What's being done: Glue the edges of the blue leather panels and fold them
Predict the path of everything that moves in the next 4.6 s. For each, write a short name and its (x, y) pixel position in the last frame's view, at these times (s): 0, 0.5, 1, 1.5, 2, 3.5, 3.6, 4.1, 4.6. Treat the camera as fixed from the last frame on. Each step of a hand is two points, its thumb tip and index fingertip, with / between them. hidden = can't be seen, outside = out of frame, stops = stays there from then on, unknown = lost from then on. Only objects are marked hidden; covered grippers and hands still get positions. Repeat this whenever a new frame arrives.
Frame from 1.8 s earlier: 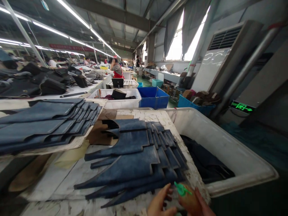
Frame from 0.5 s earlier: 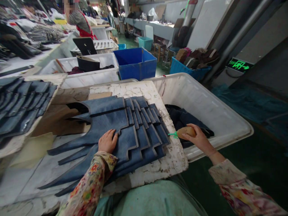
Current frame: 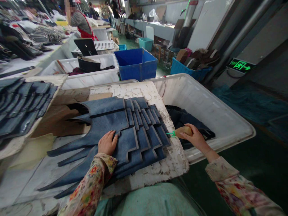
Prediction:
amber glue squeeze bottle with green nozzle: (182, 132) (179, 126) (173, 118) (171, 114) (166, 106) (165, 107) (166, 110) (166, 110) (170, 114)
right hand: (181, 133)/(185, 125) (177, 126)/(180, 120) (172, 118)/(175, 112) (170, 115)/(174, 109) (164, 105)/(168, 101) (162, 103)/(164, 103) (162, 105)/(164, 105) (163, 106)/(166, 104) (167, 111)/(168, 109)

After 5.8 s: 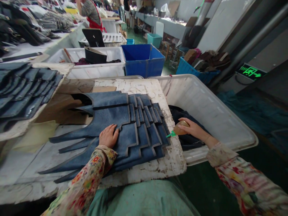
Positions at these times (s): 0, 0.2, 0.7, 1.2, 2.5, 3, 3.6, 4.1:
amber glue squeeze bottle with green nozzle: (180, 128) (184, 135) (184, 137) (179, 128) (170, 112) (166, 103) (170, 113) (167, 111)
right hand: (179, 127)/(179, 122) (182, 131)/(180, 125) (183, 136)/(182, 128) (179, 128)/(179, 121) (169, 111)/(171, 106) (165, 101)/(168, 98) (170, 110)/(170, 107) (167, 109)/(168, 105)

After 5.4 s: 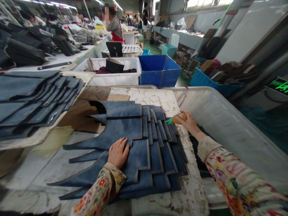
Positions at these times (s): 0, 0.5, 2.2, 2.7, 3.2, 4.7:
amber glue squeeze bottle with green nozzle: (178, 119) (175, 110) (174, 108) (171, 103) (170, 104) (177, 117)
right hand: (177, 118)/(180, 112) (173, 109)/(177, 104) (176, 104)/(176, 104) (171, 98)/(173, 98) (171, 99)/(172, 99) (177, 114)/(176, 110)

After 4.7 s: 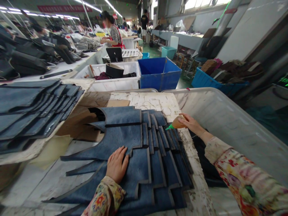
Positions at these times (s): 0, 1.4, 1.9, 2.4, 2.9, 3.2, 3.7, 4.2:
amber glue squeeze bottle with green nozzle: (179, 122) (183, 129) (174, 123) (176, 128) (183, 138) (184, 141) (188, 147) (195, 164)
right hand: (179, 120)/(178, 115) (185, 126)/(185, 122) (174, 121)/(176, 116) (177, 124)/(177, 120) (182, 133)/(181, 129) (184, 136)/(182, 131) (188, 142)/(185, 136) (195, 159)/(190, 149)

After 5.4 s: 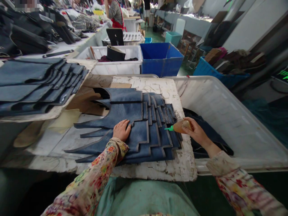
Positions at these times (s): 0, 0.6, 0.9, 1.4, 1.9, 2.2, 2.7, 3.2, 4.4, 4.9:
amber glue squeeze bottle with green nozzle: (181, 127) (180, 126) (178, 121) (173, 111) (169, 102) (175, 113) (174, 120) (171, 112) (167, 104) (166, 103)
right hand: (183, 128)/(184, 119) (182, 127)/(181, 119) (180, 122)/(181, 114) (174, 111)/(176, 105) (169, 102)/(172, 97) (175, 109)/(176, 106) (176, 118)/(176, 112) (172, 112)/(173, 106) (168, 105)/(169, 99) (165, 104)/(167, 97)

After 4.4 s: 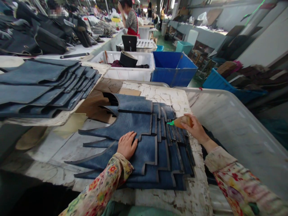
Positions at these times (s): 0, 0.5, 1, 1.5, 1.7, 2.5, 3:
amber glue squeeze bottle with green nozzle: (181, 122) (180, 120) (179, 116) (176, 106) (175, 104) (174, 104) (177, 111)
right hand: (182, 123)/(184, 115) (180, 121)/(182, 113) (179, 117)/(182, 110) (176, 104)/(179, 100) (175, 102)/(178, 99) (174, 101)/(176, 99) (179, 107)/(179, 105)

